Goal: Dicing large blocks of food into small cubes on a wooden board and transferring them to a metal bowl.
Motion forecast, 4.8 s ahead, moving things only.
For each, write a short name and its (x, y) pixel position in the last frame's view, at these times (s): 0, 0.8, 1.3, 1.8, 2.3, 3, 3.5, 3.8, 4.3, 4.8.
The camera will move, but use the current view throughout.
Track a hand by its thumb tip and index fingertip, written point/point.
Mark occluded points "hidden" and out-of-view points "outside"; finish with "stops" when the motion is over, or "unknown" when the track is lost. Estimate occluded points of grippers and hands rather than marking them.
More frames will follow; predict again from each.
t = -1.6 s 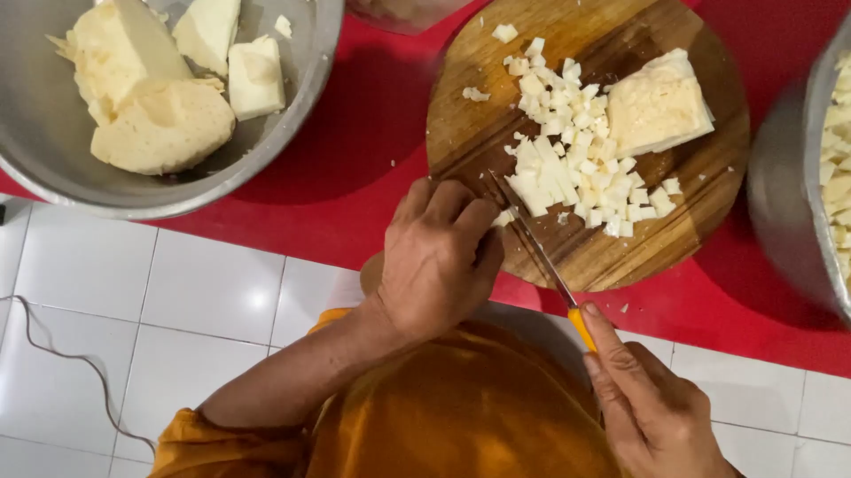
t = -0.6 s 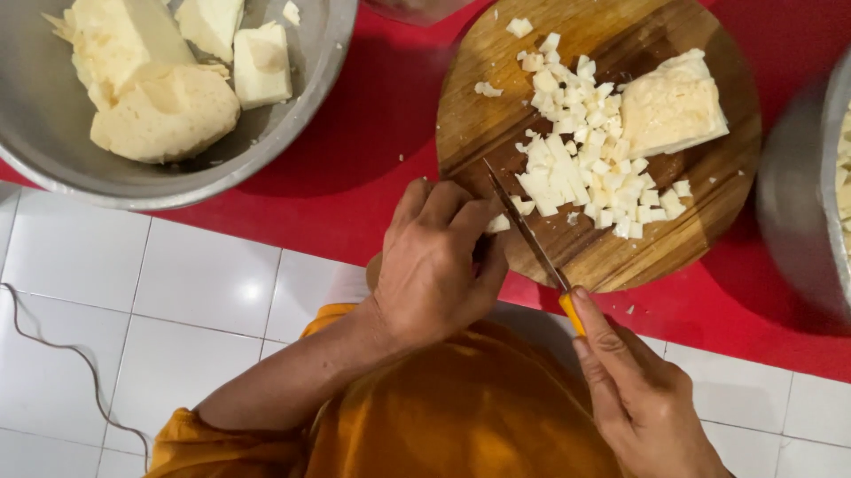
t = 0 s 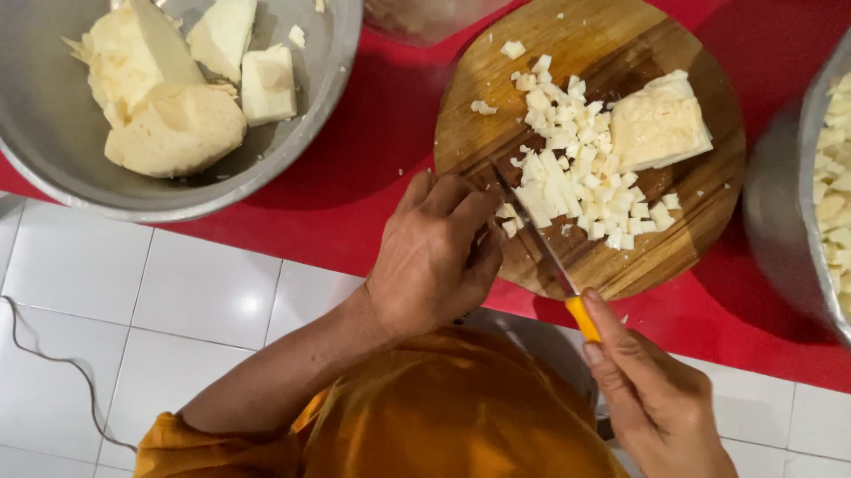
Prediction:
yellow-handled knife: (555, 263) (618, 289) (562, 257) (555, 276) (547, 275) (562, 292) (555, 307) (537, 300) (585, 253) (583, 260)
small white food slice: hidden hidden hidden hidden hidden hidden hidden hidden (568, 190) (509, 202)
left hand: (487, 231)/(495, 214) (506, 190)/(504, 187) (495, 215)/(484, 225) (480, 227)/(495, 215) (474, 230)/(479, 220) (524, 207)/(553, 197) (533, 237)/(582, 205) (524, 204)/(546, 213) (558, 200)/(573, 174) (483, 235)/(496, 218)
right hand: (592, 360)/(596, 298) (659, 390)/(666, 327) (596, 346)/(597, 284) (597, 369)/(594, 307) (589, 366)/(589, 313) (598, 373)/(594, 310) (583, 374)/(575, 315) (568, 368)/(555, 306) (605, 328)/(612, 268) (614, 349)/(619, 295)

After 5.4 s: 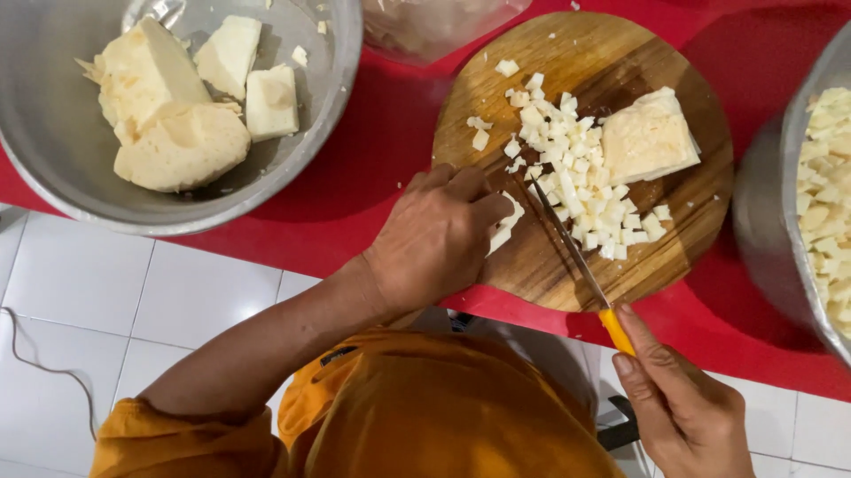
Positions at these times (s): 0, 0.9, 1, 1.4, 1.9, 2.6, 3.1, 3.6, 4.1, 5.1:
yellow-handled knife: (590, 279) (593, 283) (588, 284) (572, 320) (561, 302) (553, 318) (583, 284) (556, 297) (546, 294) (621, 267)
small white food slice: (505, 223) (499, 248) (499, 248) (500, 248) (498, 250) (492, 252) hidden hidden hidden hidden
left hand: (472, 225)/(489, 224) (472, 228)/(472, 216) (481, 211)/(476, 207) (496, 262)/(477, 250) (493, 263)/(479, 252) (467, 200)/(464, 176) (469, 206)/(466, 199) (486, 237)/(481, 233) (474, 240)/(468, 237) (515, 200)/(504, 193)
right hand: (622, 371)/(628, 311) (626, 376)/(632, 317) (623, 376)/(630, 320) (621, 390)/(609, 346) (604, 386)/(601, 331) (602, 400)/(595, 345) (619, 375)/(621, 317) (598, 382)/(591, 323) (590, 380)/(586, 323) (655, 365)/(669, 304)

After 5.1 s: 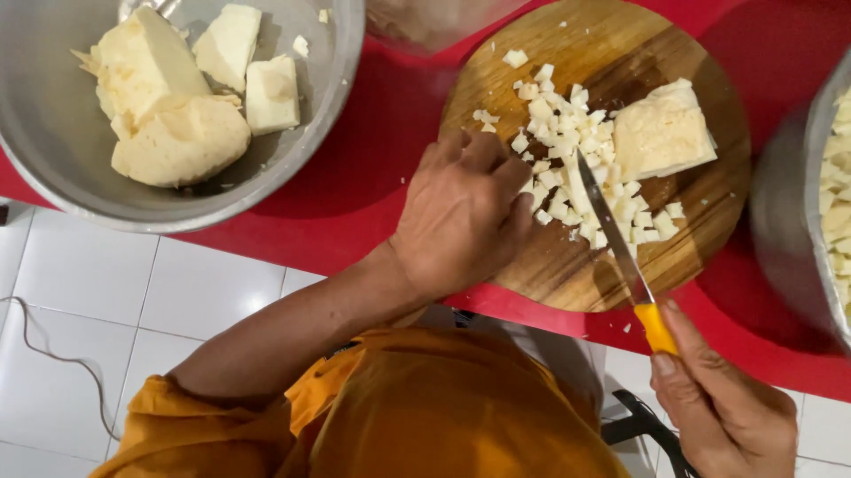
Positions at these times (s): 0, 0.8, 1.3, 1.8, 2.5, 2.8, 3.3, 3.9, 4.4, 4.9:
yellow-handled knife: (628, 266) (667, 273) (669, 280) (676, 283) (589, 275) (598, 274) (585, 291) (598, 280) stops
left hand: (519, 197)/(507, 189) (500, 189)/(506, 186) (522, 174)/(535, 168) (558, 167)/(559, 191) (495, 197)/(504, 184) (486, 249)/(492, 231) (499, 249)/(498, 230) (492, 165)/(486, 169) (505, 185)/(525, 162) (513, 213)/(502, 191)
right hand: (660, 367)/(676, 304) (696, 367)/(714, 315) (698, 375)/(718, 318) (705, 378)/(721, 323) (621, 357)/(620, 298) (631, 360)/(638, 300) (623, 385)/(630, 326) (635, 375)/(638, 312) (639, 377)/(648, 318) (634, 379)/(642, 322)

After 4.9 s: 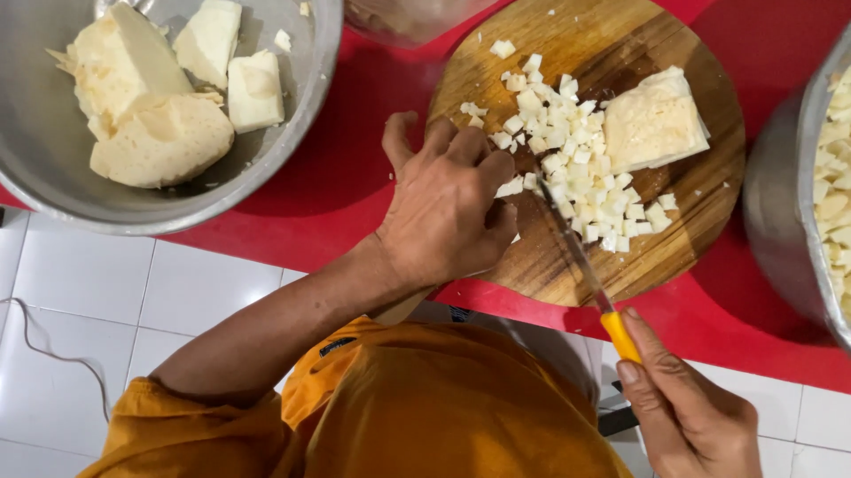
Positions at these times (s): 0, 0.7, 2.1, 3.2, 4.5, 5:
yellow-handled knife: (592, 279) (565, 267) (547, 288) (599, 266) (601, 264) (735, 270)
left hand: (503, 209)/(491, 186) (490, 195)/(483, 196) (486, 262)/(473, 259) (501, 227)/(584, 213) (508, 214)/(523, 157) (643, 209)/(682, 73)
right hand: (627, 375)/(634, 318) (598, 351)/(594, 292) (586, 374)/(589, 321) (632, 336)/(650, 347) (622, 351)/(635, 294) (736, 383)/(770, 305)

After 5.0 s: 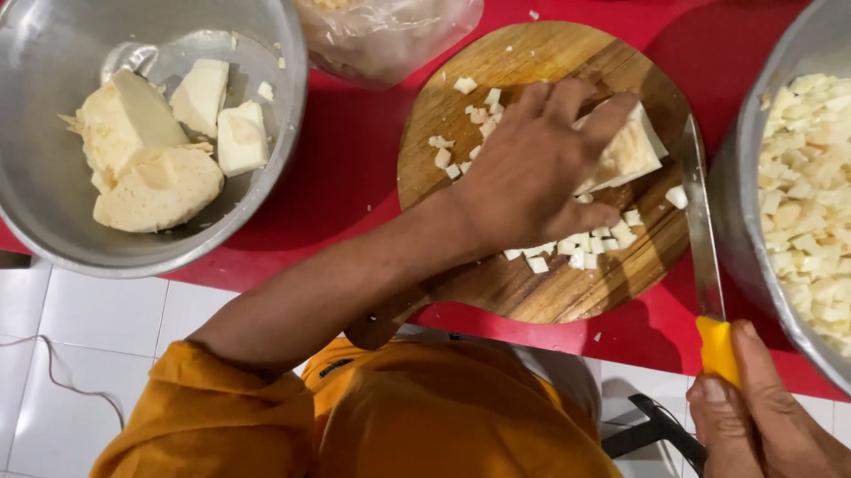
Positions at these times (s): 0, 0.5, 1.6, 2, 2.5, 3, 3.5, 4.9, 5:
yellow-handled knife: (709, 279) (686, 277) (616, 264) (618, 268) (662, 276) (676, 293) (649, 279) (648, 297) (634, 306)
tan-topped food slab: (618, 146) (617, 120) (189, 80) (202, 120) stops
white rectangular food slab: hidden (629, 141) (629, 141) (629, 141) (629, 141) (638, 151) (161, 78) (239, 155) (239, 155)
left hand: (612, 224)/(631, 97) (586, 167)/(636, 129) (242, 117)/(212, 42) (440, 124)/(445, 86) (534, 157)/(556, 163) (603, 125)/(642, 124) (198, 89)/(167, 68) (581, 117)/(613, 95) (576, 116)/(606, 103)
right hand: (718, 392)/(746, 312) (694, 374)/(720, 314) (637, 348)/(654, 289) (640, 353)/(661, 290) (672, 367)/(694, 298) (679, 378)/(715, 321) (658, 361)/(685, 305) (663, 382)/(687, 324) (654, 400)/(678, 336)

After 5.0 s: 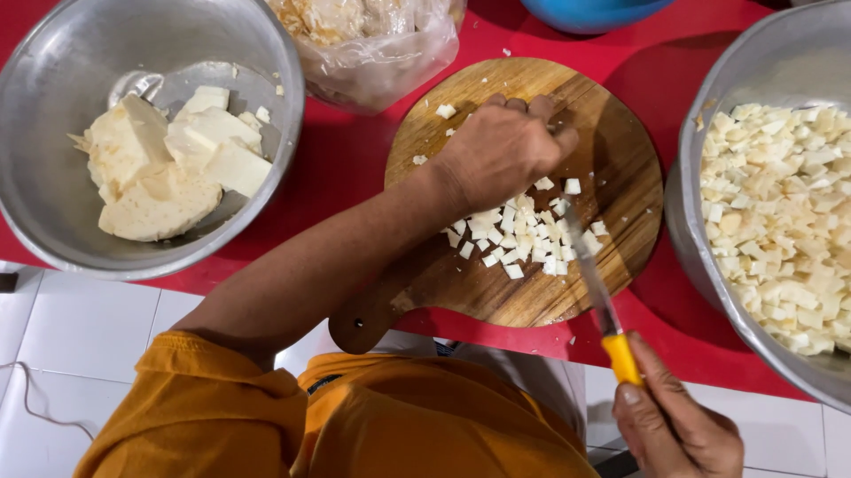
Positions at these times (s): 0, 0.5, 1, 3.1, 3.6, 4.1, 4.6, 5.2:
yellow-handled knife: (604, 309) (540, 298) (560, 272) hidden outside outside outside outside
round wooden cutting board: (523, 193) (523, 193) (523, 193) (597, 183) outside outside outside outside
pile of diced white cubes: (512, 222) (512, 222) (512, 222) (579, 165) outside outside outside outside
left hand: (547, 138)/(573, 128) (535, 116)/(552, 105) (121, 90)/(116, 53) (356, 328)/(317, 238) (439, 141)/(418, 59) outside outside outside
right hand: (624, 398)/(643, 336) (584, 378)/(580, 321) (600, 356)/(599, 300) unknown

